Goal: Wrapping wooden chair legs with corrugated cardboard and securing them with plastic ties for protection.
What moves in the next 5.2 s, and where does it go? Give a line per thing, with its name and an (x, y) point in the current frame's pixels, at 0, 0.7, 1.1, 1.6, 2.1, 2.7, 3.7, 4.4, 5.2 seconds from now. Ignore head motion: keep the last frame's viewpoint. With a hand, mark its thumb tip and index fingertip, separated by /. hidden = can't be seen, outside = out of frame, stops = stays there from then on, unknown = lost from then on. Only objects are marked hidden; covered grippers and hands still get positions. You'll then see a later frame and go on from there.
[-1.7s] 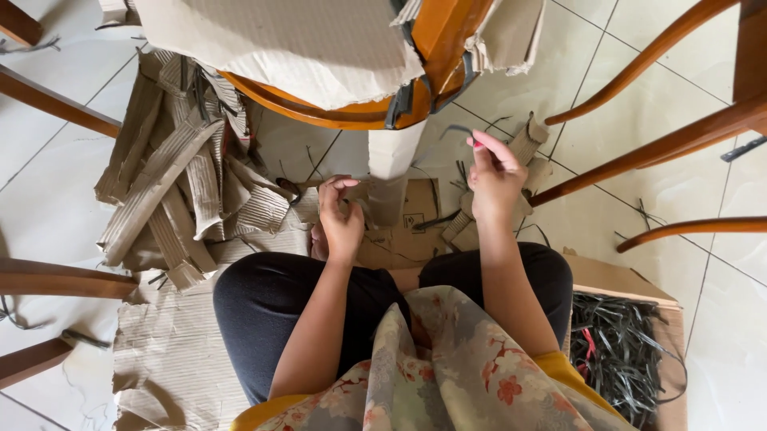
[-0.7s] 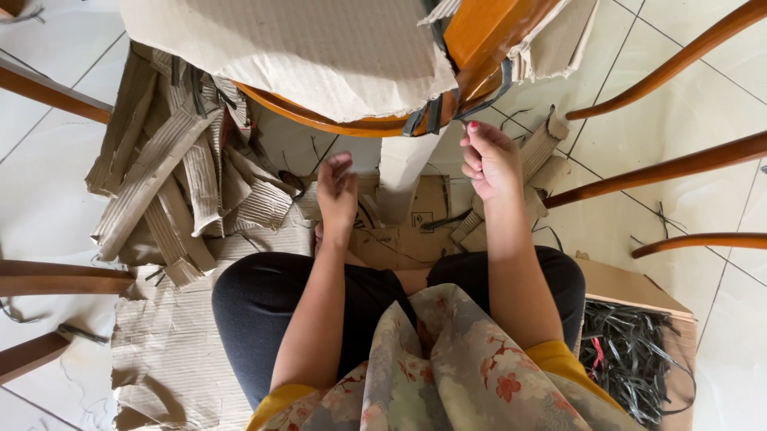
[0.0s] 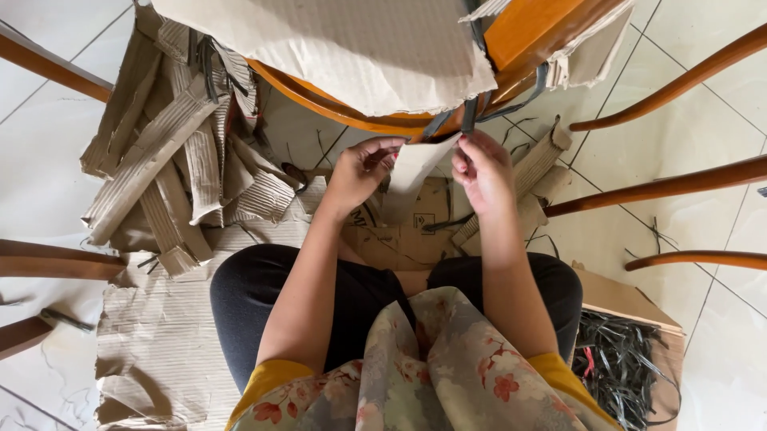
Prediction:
dark plastic tie strip: (429, 140) (389, 149) (409, 156) (447, 174) (461, 157) (451, 164) (461, 162) (414, 162) (427, 158)
left hand: (394, 157)/(405, 138) (381, 151)/(379, 159) (403, 165)/(406, 174) (438, 174)/(452, 175) (440, 173)/(455, 170) (437, 169)/(449, 172) (419, 173)/(430, 179) (399, 164)/(399, 168) (388, 152)/(375, 131)
right hand: (462, 139)/(460, 141) (419, 155)/(462, 127) (418, 143)/(449, 129) (457, 176)/(482, 145) (440, 198)/(448, 171) (457, 162)/(453, 160) (441, 171)/(451, 157) (479, 140)/(452, 149) (459, 157)/(450, 171)

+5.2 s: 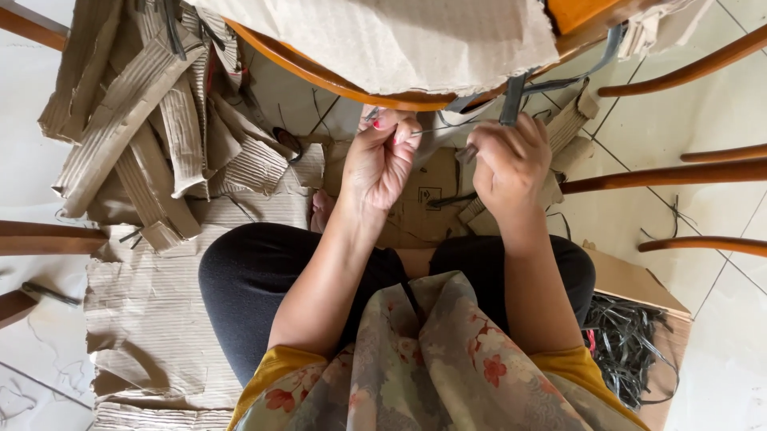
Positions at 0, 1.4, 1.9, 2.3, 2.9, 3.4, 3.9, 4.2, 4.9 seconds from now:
dark plastic tie strip: (439, 127) (458, 128) (451, 122) (454, 128) (438, 118) (439, 120) (439, 121) (435, 120) (443, 121)
left hand: (392, 116)/(376, 91) (448, 135)/(446, 124) (446, 138)/(449, 140) (443, 136)/(447, 134) (432, 145)/(418, 116) (446, 138)/(420, 118) (439, 140)/(410, 115) (437, 136)/(404, 116) (436, 139)/(407, 105)
right hand: (481, 131)/(466, 145) (464, 168)/(454, 174) (448, 167)/(436, 159) (455, 135)/(451, 138) (461, 135)/(446, 129) (453, 129)/(455, 125) (463, 134)/(447, 127) (450, 131)/(448, 130) (447, 140)/(448, 139)

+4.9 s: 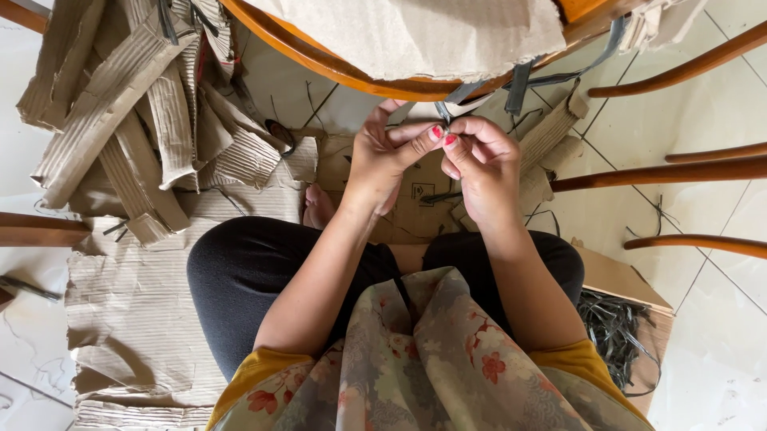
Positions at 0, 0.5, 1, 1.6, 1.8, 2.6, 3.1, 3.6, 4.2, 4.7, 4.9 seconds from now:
dark plastic tie strip: (443, 115) (441, 121) (442, 122) (462, 121) stops
dark plastic tie strip: (441, 196) (441, 196) (441, 196) (441, 196) (441, 196) (441, 196) (437, 204) (442, 190) (470, 183) (471, 170) (460, 175)
left hand: (437, 132)/(407, 98) (421, 134)/(407, 131) (405, 117)/(390, 122) (398, 142)/(377, 128) (414, 223)/(403, 206) (439, 261)/(461, 242) (417, 237)/(419, 219) (452, 197)/(439, 177) (446, 193)/(448, 196) (440, 177)/(441, 198) (427, 178)/(427, 190)
right hand: (448, 134)/(449, 132) (437, 142)/(439, 138) (465, 126)/(466, 133) (450, 169)/(479, 131) (442, 234)/(447, 216) (461, 248)/(462, 246) (455, 203)/(458, 190) (452, 195)/(454, 196) (492, 170)/(488, 176) (508, 168)/(502, 160) (498, 174)/(493, 165)

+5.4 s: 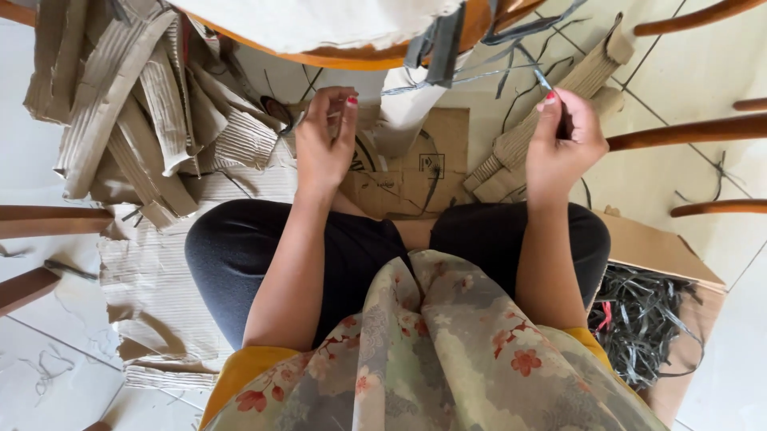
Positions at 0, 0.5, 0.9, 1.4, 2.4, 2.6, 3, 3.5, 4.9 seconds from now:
dark plastic tie strip: (530, 62) (382, 74) (373, 102) (406, 134) (425, 147) (419, 148) (397, 141) (394, 140) (409, 129)
left hand: (350, 101)/(353, 94) (373, 100)/(372, 70) (351, 115)/(354, 127) (390, 158)/(384, 161) (415, 143)/(425, 142) (414, 139)/(417, 136) (392, 125)/(394, 124) (372, 109)/(374, 105) (344, 82)/(353, 80)
right hand: (555, 96)/(550, 91) (455, 88)/(465, 78) (448, 102)/(443, 100) (397, 130)/(420, 137) (418, 180)/(416, 173) (428, 153)/(432, 128) (413, 149)/(394, 148) (406, 148)/(403, 157) (416, 162)/(432, 173)

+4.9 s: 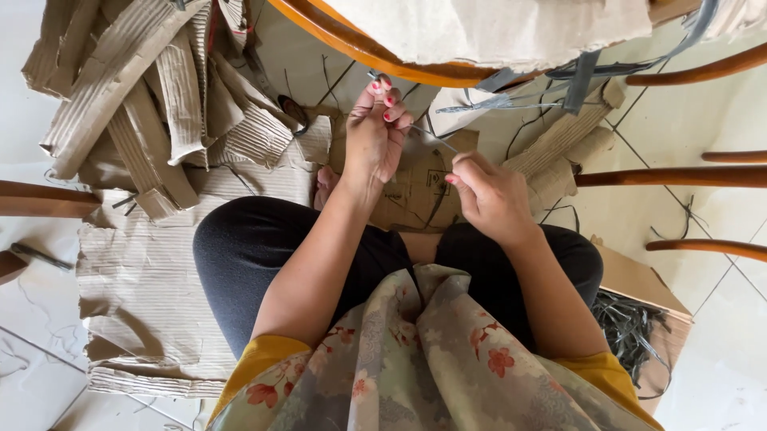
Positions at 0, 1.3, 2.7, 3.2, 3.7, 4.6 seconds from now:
left hand: (378, 83)/(388, 83) (440, 137)/(437, 140) (424, 153)/(431, 143) (424, 152)/(429, 151) (433, 152)/(429, 145) (419, 130)/(423, 122)
right hand: (448, 170)/(461, 182) (437, 179)/(444, 192) (439, 149)/(437, 144) (444, 150)/(443, 145) (444, 148)/(440, 144) (458, 162)/(449, 161)

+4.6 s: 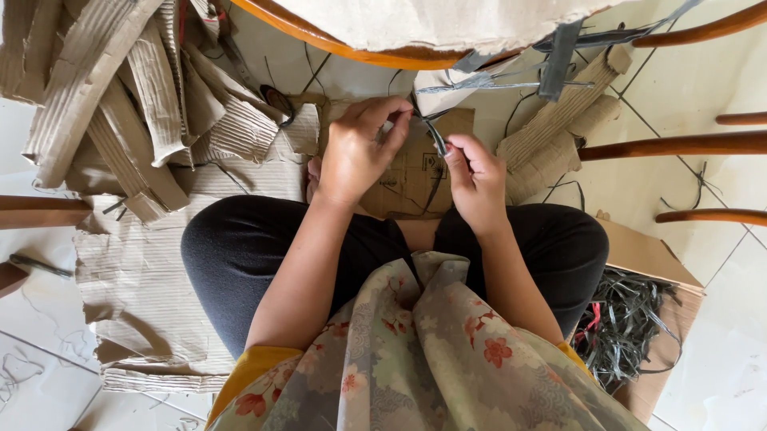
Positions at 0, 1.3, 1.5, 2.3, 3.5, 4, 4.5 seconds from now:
dark plastic tie strip: (433, 192) (454, 165) (500, 98) (485, 170) (361, 135) (396, 162) (391, 169)
left hand: (406, 113)/(410, 104) outside unknown
right hand: (450, 144)/(440, 144) (456, 136)/(459, 135) (489, 118)/(489, 119) (445, 114)/(440, 108) (426, 143)/(424, 138) (402, 172)/(399, 166) (405, 165)/(402, 164)

